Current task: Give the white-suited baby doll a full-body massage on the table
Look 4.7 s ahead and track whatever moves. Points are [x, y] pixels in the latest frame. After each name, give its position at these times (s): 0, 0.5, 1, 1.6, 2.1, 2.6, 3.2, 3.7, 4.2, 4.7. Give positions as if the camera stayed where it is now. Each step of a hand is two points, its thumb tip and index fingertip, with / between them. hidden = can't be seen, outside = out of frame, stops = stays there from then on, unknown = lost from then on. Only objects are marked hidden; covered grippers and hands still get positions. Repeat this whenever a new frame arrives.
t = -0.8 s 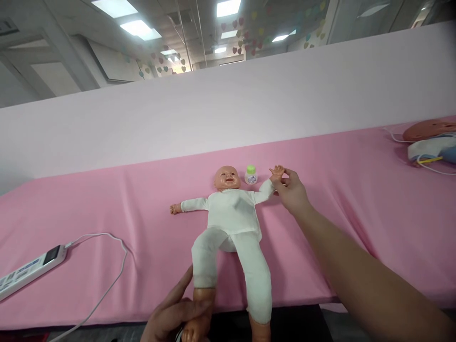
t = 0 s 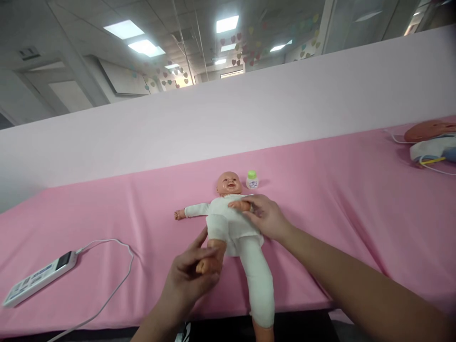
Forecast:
baby doll in white suit: [234, 231] [235, 232] [233, 233] [235, 232] [232, 233] [229, 235] [234, 230] [233, 227] [224, 230] [230, 232]
left hand: [216, 275]/[214, 251] outside/[213, 321] [223, 328]/[218, 297] [227, 274]/[224, 250] unknown
right hand: [246, 211]/[241, 201] [276, 192]/[285, 183] [260, 194]/[267, 177] [245, 212]/[239, 204] unknown

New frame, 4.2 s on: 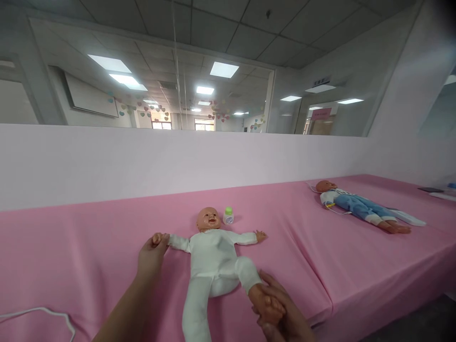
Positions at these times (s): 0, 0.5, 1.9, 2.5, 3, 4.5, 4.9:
left hand: [169, 235]/[165, 236] [210, 252]/[211, 240] [186, 234]/[184, 232] [211, 256]/[216, 245] [169, 236]/[170, 236] [209, 250]/[206, 233] [174, 236]/[176, 237]
right hand: [262, 313]/[259, 283] [231, 262]/[231, 242] outside/[261, 327] [232, 276]/[228, 256] [263, 336]/[257, 302] [248, 293]/[246, 270] outside/[270, 324]

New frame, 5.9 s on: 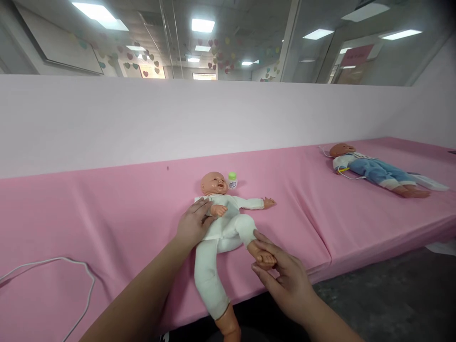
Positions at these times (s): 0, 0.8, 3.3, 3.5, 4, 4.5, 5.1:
left hand: [214, 216]/[214, 204] [179, 200]/[179, 201] [187, 201]/[184, 199] [203, 209]/[201, 200] [205, 212]/[205, 200] [176, 200]/[176, 201] [189, 203]/[186, 200]
right hand: [258, 267]/[254, 242] [266, 300]/[261, 270] [271, 298]/[265, 272] [257, 266]/[253, 242] [237, 241]/[233, 222] [271, 307]/[264, 283] [271, 307]/[264, 283]

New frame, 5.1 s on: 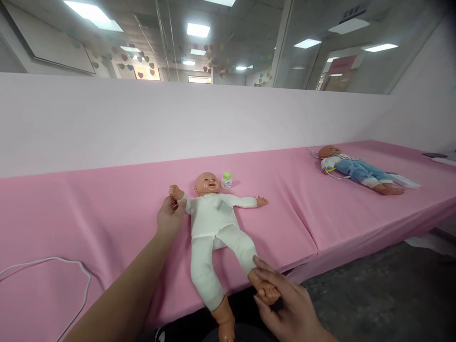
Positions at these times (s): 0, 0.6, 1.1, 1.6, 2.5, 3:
left hand: [184, 201]/[182, 199] [203, 213]/[204, 204] [164, 199]/[160, 198] [164, 204]/[151, 199] [205, 207]/[202, 200] [216, 204]/[207, 197]
right hand: [261, 294]/[255, 272] [229, 236]/[224, 218] [260, 290]/[251, 270] [264, 320]/[247, 293] [252, 248]/[248, 239] [227, 204]/[224, 207]

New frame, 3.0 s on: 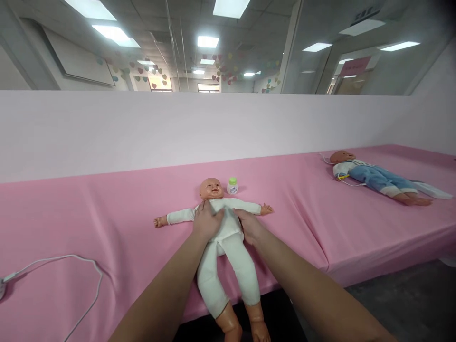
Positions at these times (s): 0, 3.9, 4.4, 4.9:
right hand: [232, 209]/[229, 212] [229, 209]/[229, 208] [230, 211]/[226, 214] [237, 217]/[224, 224]

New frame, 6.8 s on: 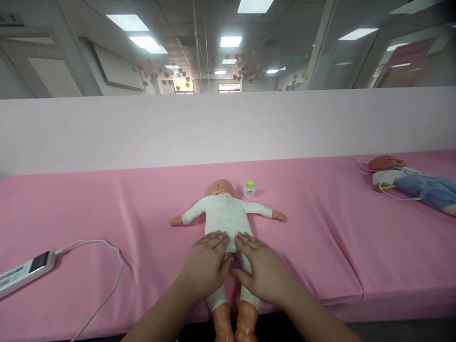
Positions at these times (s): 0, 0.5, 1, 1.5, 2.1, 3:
left hand: [230, 257]/[233, 237] [232, 257]/[236, 237] [232, 258]/[234, 230] [230, 235]/[232, 220] [226, 221]/[228, 207] unknown
right hand: [234, 269]/[232, 238] [226, 273]/[227, 236] [228, 261]/[227, 227] [226, 241]/[228, 218] [226, 229]/[231, 209] [224, 217]/[229, 202]

